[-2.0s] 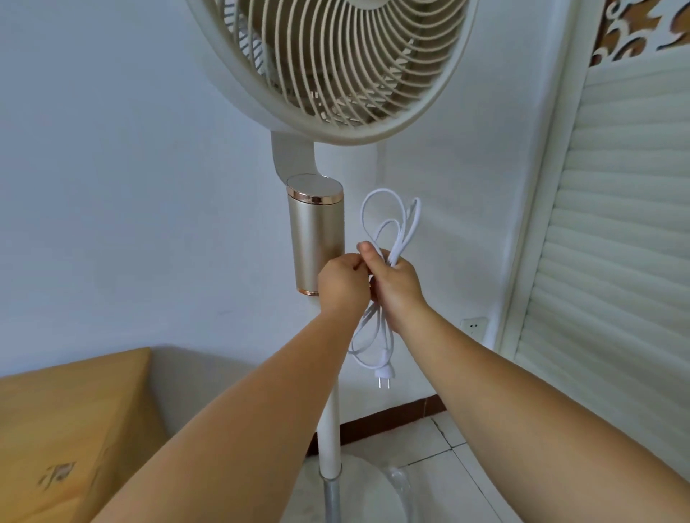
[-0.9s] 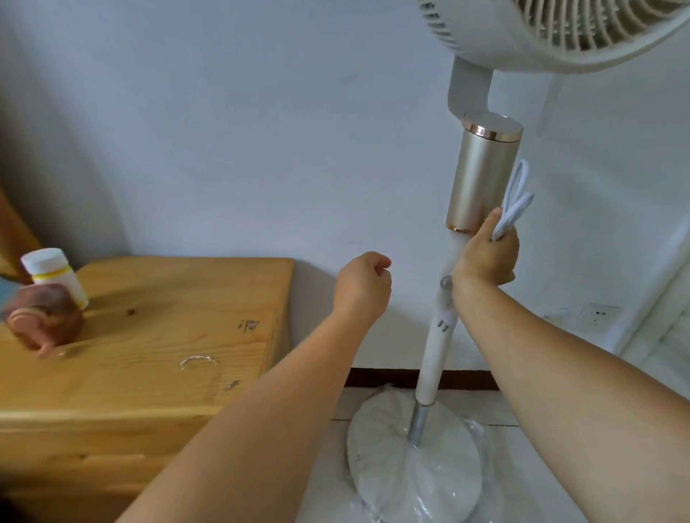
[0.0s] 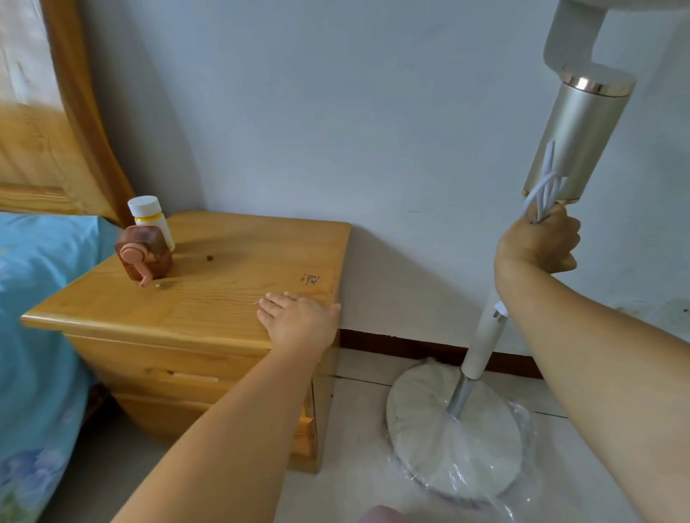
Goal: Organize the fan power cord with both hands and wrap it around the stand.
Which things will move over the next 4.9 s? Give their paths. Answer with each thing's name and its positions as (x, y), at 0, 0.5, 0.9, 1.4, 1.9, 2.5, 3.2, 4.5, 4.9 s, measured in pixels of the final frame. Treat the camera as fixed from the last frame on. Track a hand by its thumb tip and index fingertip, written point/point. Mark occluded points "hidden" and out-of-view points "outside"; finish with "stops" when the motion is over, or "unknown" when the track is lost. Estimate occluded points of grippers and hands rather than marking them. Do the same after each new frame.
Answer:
white power cord: (536, 221) (537, 223) (531, 225) (604, 221) (643, 218) (653, 212) (643, 215) (646, 215) (639, 214)
thin twist tie: hidden hidden (345, 292) (546, 219) (643, 213) (649, 188) hidden hidden (647, 210)
left hand: (334, 300)/(281, 288) (321, 328)/(326, 300) (325, 297)/(340, 281) (540, 233)/(544, 213) (628, 233)/(624, 206) (629, 201)/(641, 180) (620, 220)/(639, 202) (644, 228)/(641, 207) (638, 219)/(632, 205)
right hand: (536, 212)/(538, 214) (536, 212)/(540, 212) (531, 219)/(532, 218) (602, 177)/(589, 216) (616, 185)/(607, 213) (633, 174)/(632, 215) (628, 177)/(621, 215) (644, 169)/(638, 199) (638, 166)/(631, 195)

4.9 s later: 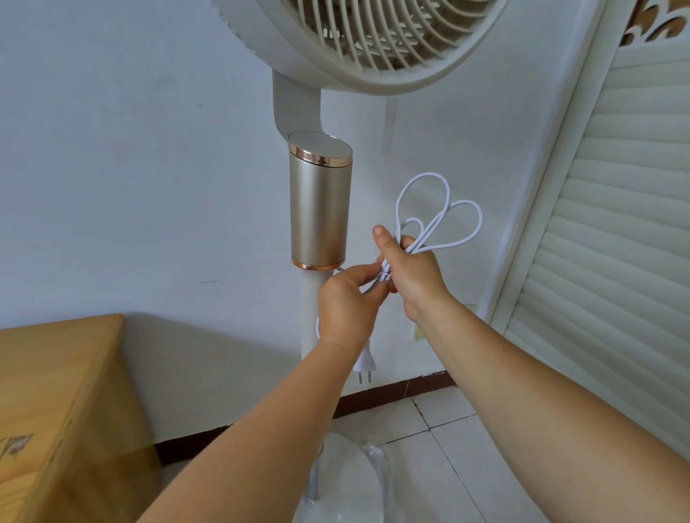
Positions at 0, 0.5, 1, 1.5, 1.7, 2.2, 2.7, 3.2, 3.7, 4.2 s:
white power cord: (388, 270) (379, 266) (372, 266) (372, 266) (370, 262) (364, 258) (371, 261) (365, 259) (360, 258) (359, 258)
thin twist tie: (383, 276) (378, 267) (372, 268) (372, 269) (373, 264) (367, 260) (374, 262) (367, 260) stops
left hand: (388, 275)/(383, 260) (377, 267)/(373, 260) (372, 263)/(372, 257) (371, 265)/(372, 259) (372, 259)/(371, 256) (366, 258)/(369, 254) (366, 257)/(374, 270) (363, 256)/(363, 273) (358, 257)/(366, 263) (359, 259)/(369, 262)
right hand: (376, 226)/(378, 254) (363, 242)/(369, 252) (376, 275)/(373, 256) (380, 269)/(376, 273) (383, 262)/(378, 267) (374, 256)/(370, 252) (377, 260)/(374, 261) (370, 254)/(369, 257) (364, 260)/(364, 260) (372, 259)/(364, 262)

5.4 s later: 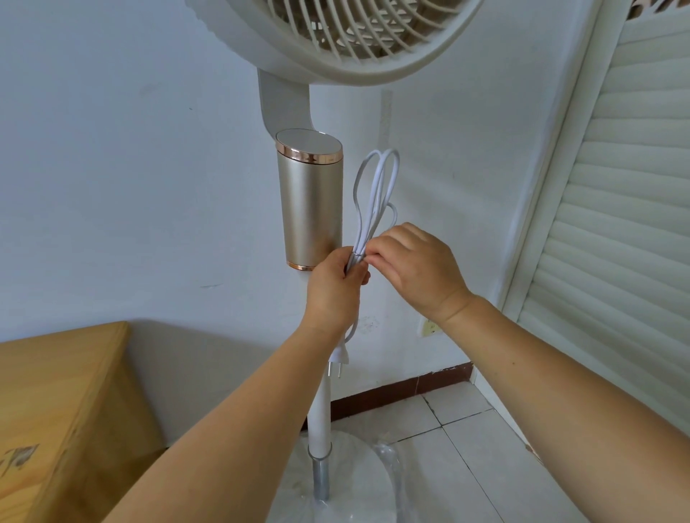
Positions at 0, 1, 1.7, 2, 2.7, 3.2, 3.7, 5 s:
white power cord: (357, 257) (370, 262) (364, 255) (367, 266) (367, 260) (375, 275) (367, 266) (368, 262)
thin twist tie: (360, 256) (373, 266) (369, 258) (372, 269) (371, 261) (375, 277) (372, 267) (372, 262)
left hand: (358, 255)/(367, 260) (366, 258)/(383, 264) (360, 248)/(377, 258) (366, 263)/(386, 262) (362, 258)/(381, 260) (370, 276)/(387, 266) (366, 262)/(381, 259) (367, 261)/(382, 252)
right hand: (369, 257)/(373, 253) (374, 275)/(375, 273) (373, 254)/(376, 253) (375, 268)/(370, 274) (378, 260)/(380, 257) (385, 282)/(387, 282) (380, 259)/(380, 257) (383, 257)/(377, 268)

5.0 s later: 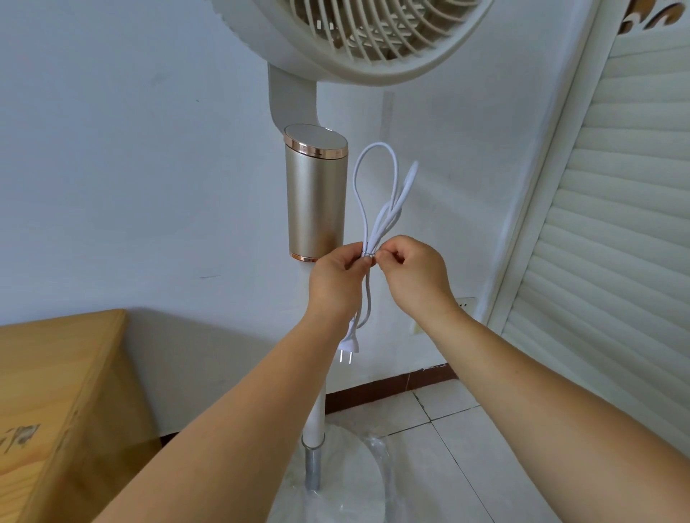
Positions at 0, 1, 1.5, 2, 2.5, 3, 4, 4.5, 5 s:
white power cord: (368, 254) (361, 260) (371, 264) (383, 284) (371, 298) (360, 305) (348, 315) stops
left hand: (367, 253)/(382, 245) (359, 259)/(372, 250) (368, 264)/(377, 250) (368, 297)/(382, 280) (339, 317)/(339, 297) (314, 307)/(325, 294) (282, 311)/(297, 294) (284, 326)/(290, 302) (296, 332)/(293, 293)
right hand: (383, 250)/(376, 261) (370, 255)/(364, 262) (369, 266)/(366, 261) (383, 282)/(376, 285) (364, 296)/(363, 296) (359, 300)/(353, 303) (341, 315)/(338, 323) (334, 315)/(336, 322) (339, 326)/(333, 319)

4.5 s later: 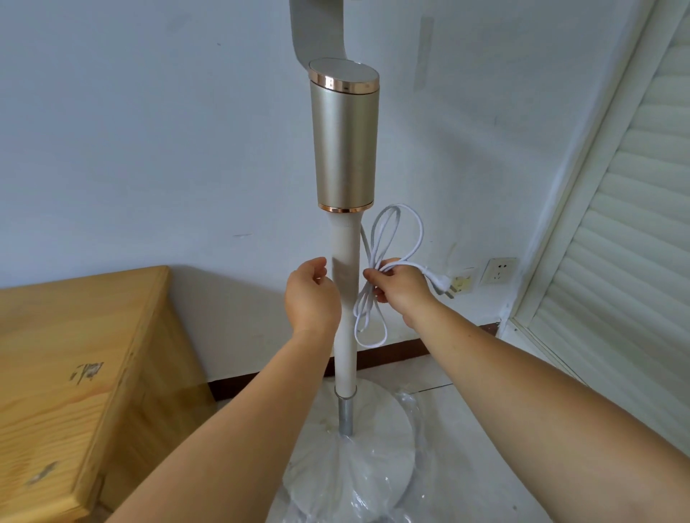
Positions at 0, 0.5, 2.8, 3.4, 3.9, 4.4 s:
left hand: (315, 280)/(320, 258) (326, 287)/(323, 248) (361, 239)/(348, 235) (361, 241)/(351, 239) (326, 283)/(315, 235) (314, 299)/(306, 244)

